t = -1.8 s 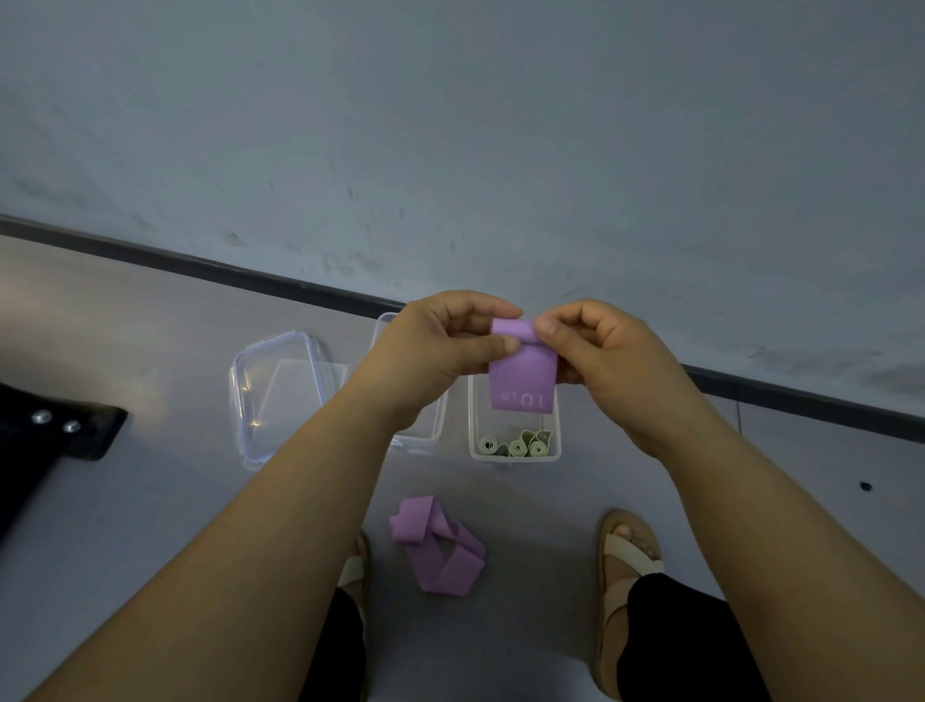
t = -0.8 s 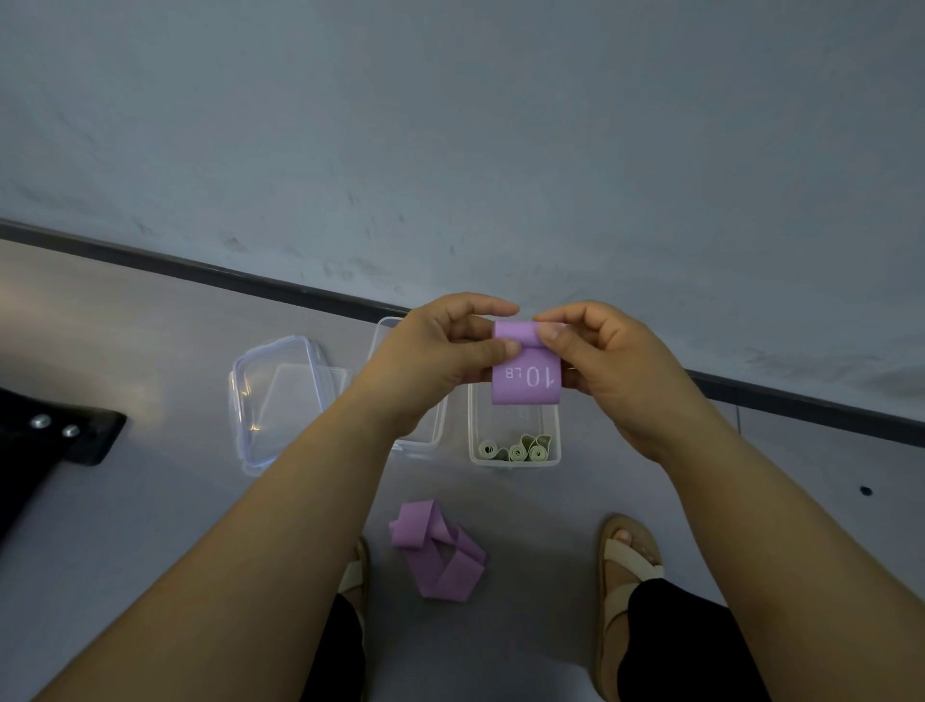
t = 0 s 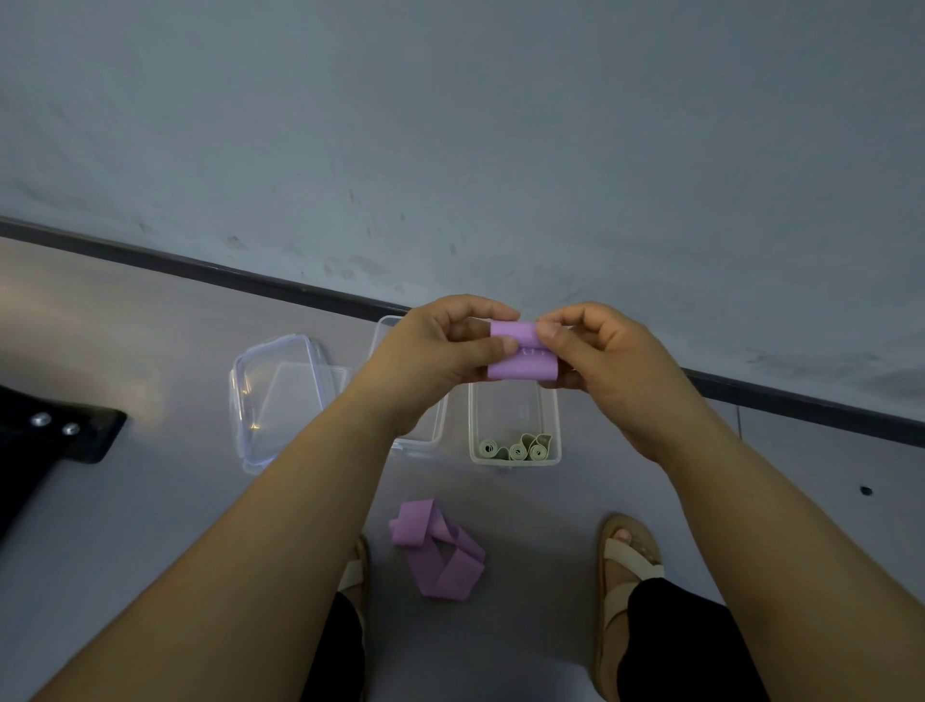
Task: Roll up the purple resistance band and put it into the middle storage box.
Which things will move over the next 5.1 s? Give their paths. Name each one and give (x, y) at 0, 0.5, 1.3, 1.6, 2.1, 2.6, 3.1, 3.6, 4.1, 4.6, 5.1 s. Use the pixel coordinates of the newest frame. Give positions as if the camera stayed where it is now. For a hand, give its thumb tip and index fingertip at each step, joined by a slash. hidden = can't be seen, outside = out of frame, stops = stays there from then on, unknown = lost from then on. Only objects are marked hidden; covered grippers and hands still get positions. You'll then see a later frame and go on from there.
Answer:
purple resistance band: (523, 350) (516, 343) (513, 322) (518, 357) (525, 353) (525, 363) (512, 359) (506, 368) (488, 393) (410, 424) (393, 418)
left hand: (511, 345)/(520, 319) (509, 346)/(513, 328) (506, 325)/(516, 322) (517, 355)/(530, 343) (507, 341)/(525, 348) (511, 339)/(518, 347) (517, 351)/(521, 338) (512, 364)/(509, 346) (496, 394)/(499, 376) (365, 396)/(370, 400) (351, 417)/(346, 417)
right hand: (540, 321)/(532, 324) (526, 336)/(527, 313) (511, 352)/(536, 327) (495, 408)/(500, 300) (502, 392)/(514, 306) (506, 398)/(508, 331) (493, 389)/(505, 321) (498, 360)/(506, 325) (485, 381)/(494, 371) (412, 419)/(418, 415) (393, 416)/(395, 412)

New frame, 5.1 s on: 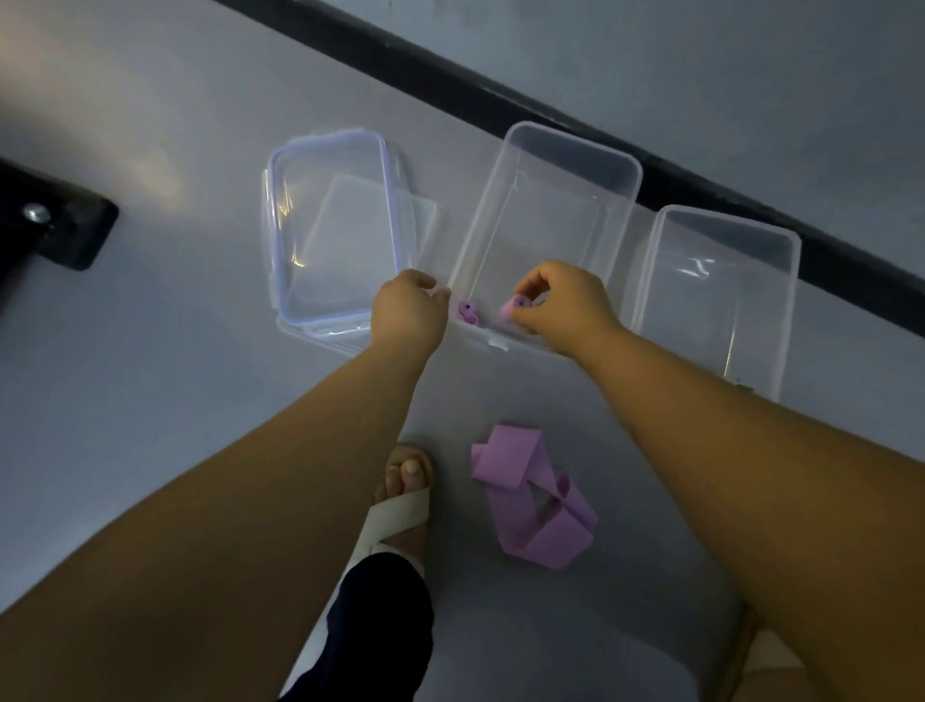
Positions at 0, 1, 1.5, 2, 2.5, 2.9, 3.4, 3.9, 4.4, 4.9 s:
purple resistance band: (516, 307) (497, 314) (496, 318) (500, 323) stops
purple resistance band: (532, 495) (532, 495) (532, 495) (532, 495) (532, 495) (541, 487) (628, 441) outside outside hidden
left hand: (445, 288)/(434, 285) (440, 291)/(445, 294) (436, 299)/(444, 307) (436, 321)/(446, 314) (517, 448)/(500, 408) (506, 419)/(502, 421) (551, 378)/(571, 349) unknown
right hand: (513, 303)/(517, 297) (485, 325)/(495, 311) (485, 324)/(499, 301) (487, 321)/(492, 314) (536, 443)/(552, 433) (554, 466)/(561, 479) (717, 448)/(695, 399) outside unknown

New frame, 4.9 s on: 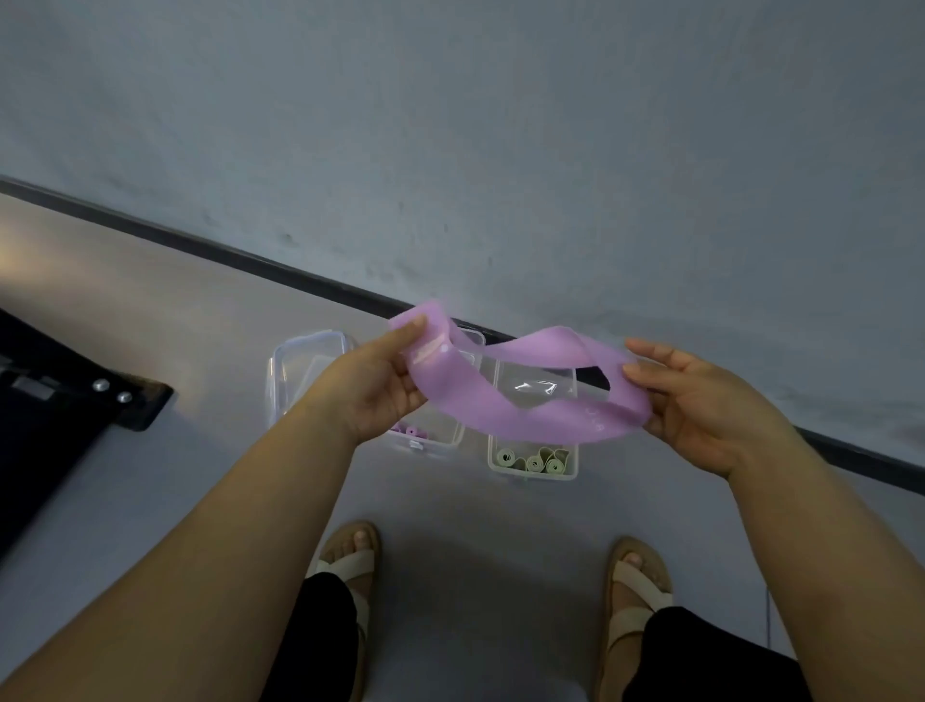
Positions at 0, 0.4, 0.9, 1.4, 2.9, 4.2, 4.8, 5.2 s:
purple resistance band: (520, 382) (520, 390) (508, 388) (520, 406) (519, 407) (515, 404) (521, 396) (512, 404)
left hand: (422, 322)/(440, 333) (432, 341)/(445, 342) (505, 359)/(517, 368) (535, 373)/(513, 354) (527, 356)/(535, 344) (520, 361)/(526, 352) (521, 357)/(527, 350) (521, 354)/(526, 345)
right hand: (621, 367)/(622, 343) (608, 385)/(603, 373) (518, 368)/(525, 335) (553, 350)/(552, 355) (550, 355)/(532, 350) (531, 348)/(527, 350) (530, 361)/(533, 348) (530, 345)/(527, 350)

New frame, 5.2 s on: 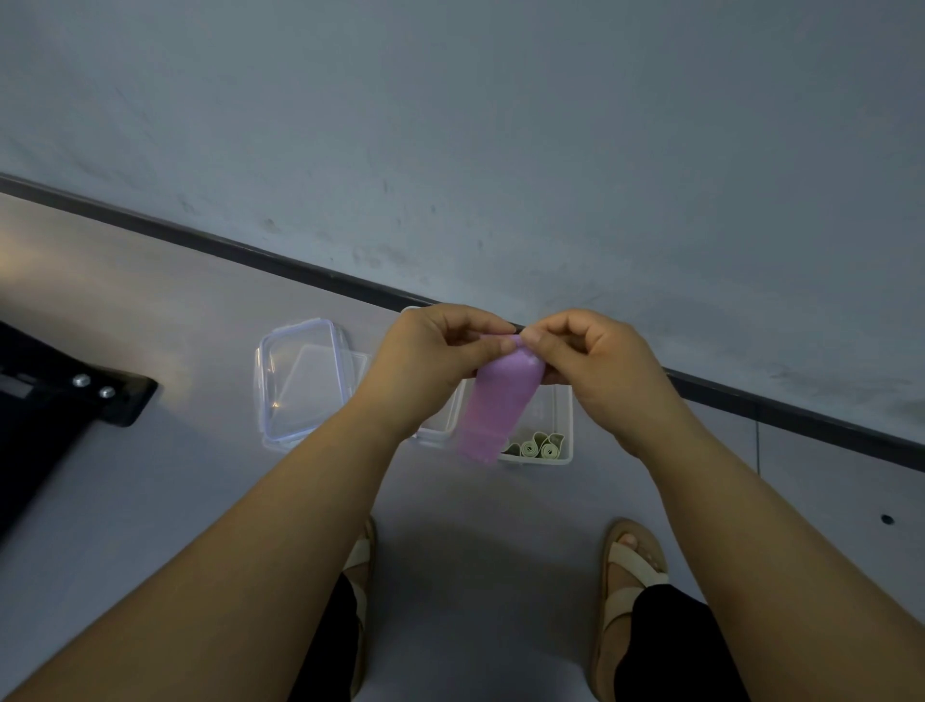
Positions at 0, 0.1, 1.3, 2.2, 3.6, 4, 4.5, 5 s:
purple resistance band: (503, 391) (511, 394) (508, 375) (495, 380) (490, 429) (473, 420) (475, 417) (470, 409)
left hand: (512, 339)/(517, 329) (511, 342)/(516, 330) (507, 338)/(508, 326) (504, 348)/(511, 341) (532, 404)/(525, 412) (507, 354)/(530, 379) (504, 378)/(517, 390) (502, 361)/(514, 368)
right hand: (522, 329)/(518, 335) (522, 331)/(519, 334) (522, 341)/(525, 322) (517, 372)/(520, 336) (507, 455)/(481, 371) (502, 431)/(480, 348) (489, 439)/(477, 346) (505, 395)/(492, 341)

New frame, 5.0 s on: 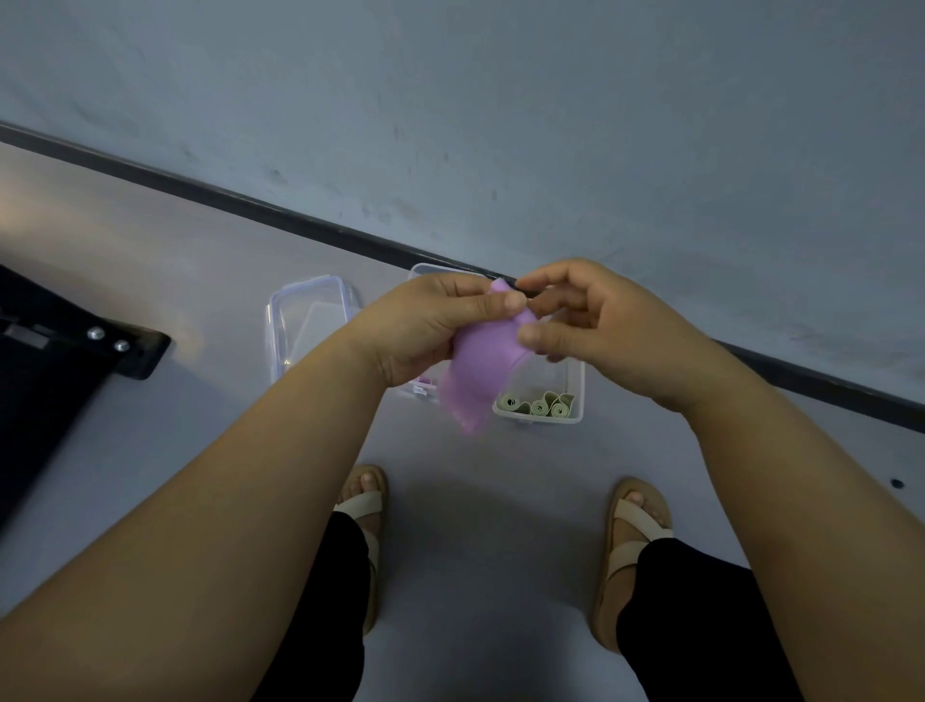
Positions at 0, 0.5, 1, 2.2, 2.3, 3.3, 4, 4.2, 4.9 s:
purple resistance band: (487, 355) (526, 342) (517, 334) (521, 337) (528, 335) (514, 360) (503, 342) (500, 348) (534, 331)
left hand: (521, 306)/(532, 315) (521, 299)/(531, 288) (519, 307)/(529, 285) (520, 312)/(529, 278) (522, 307)/(528, 270) (545, 317)/(559, 346) (543, 347)/(560, 333) (556, 313)/(553, 337) (550, 327)/(558, 332)
right hand: (525, 337)/(511, 285) (528, 291)/(538, 284) (533, 280)/(531, 289) (531, 292)/(531, 288) (533, 294)/(537, 284) (518, 376)/(509, 293) (541, 372)/(523, 275) (532, 383)/(512, 291) (566, 348)/(538, 254)

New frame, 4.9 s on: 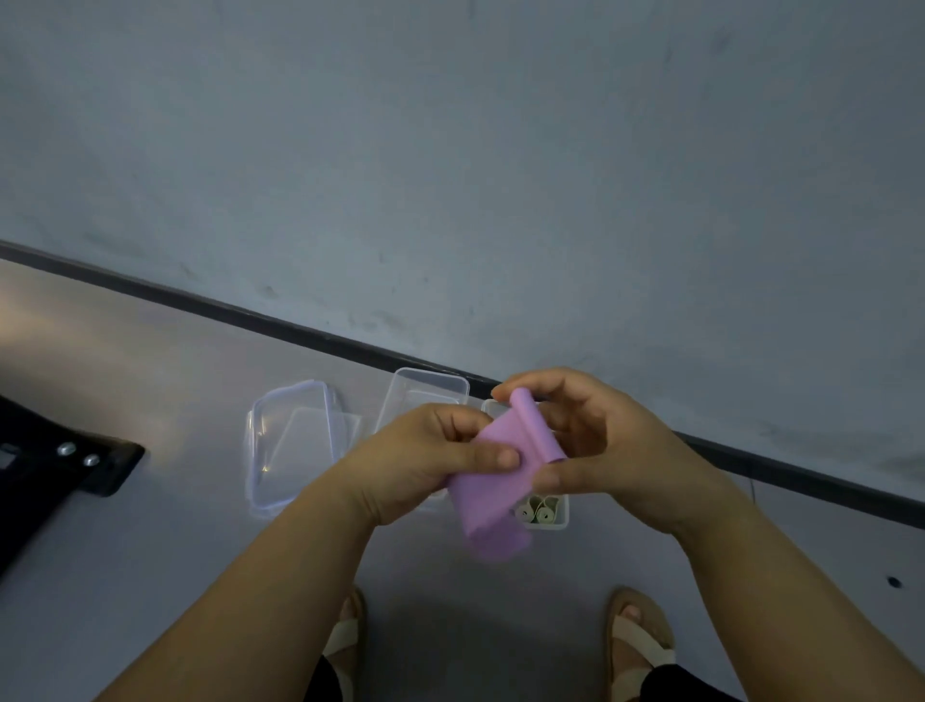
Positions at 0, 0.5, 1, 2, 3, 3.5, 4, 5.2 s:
purple resistance band: (503, 470) (485, 487) (492, 486) (496, 445) (514, 435) (505, 441) (507, 434) (485, 507)
left hand: (517, 466)/(527, 465) (529, 481)/(544, 450) (522, 462)/(529, 472) (498, 415)/(508, 399) (499, 412)/(505, 385) (493, 415)/(502, 390) (495, 411)/(501, 394) (521, 479)/(524, 485)
right hand: (531, 493)/(502, 401) (517, 512)/(490, 412) (503, 523)/(479, 426) (514, 407)/(509, 407) (520, 409)/(519, 394) (516, 402)/(508, 404) (513, 423)/(518, 392) (494, 546)/(467, 445)

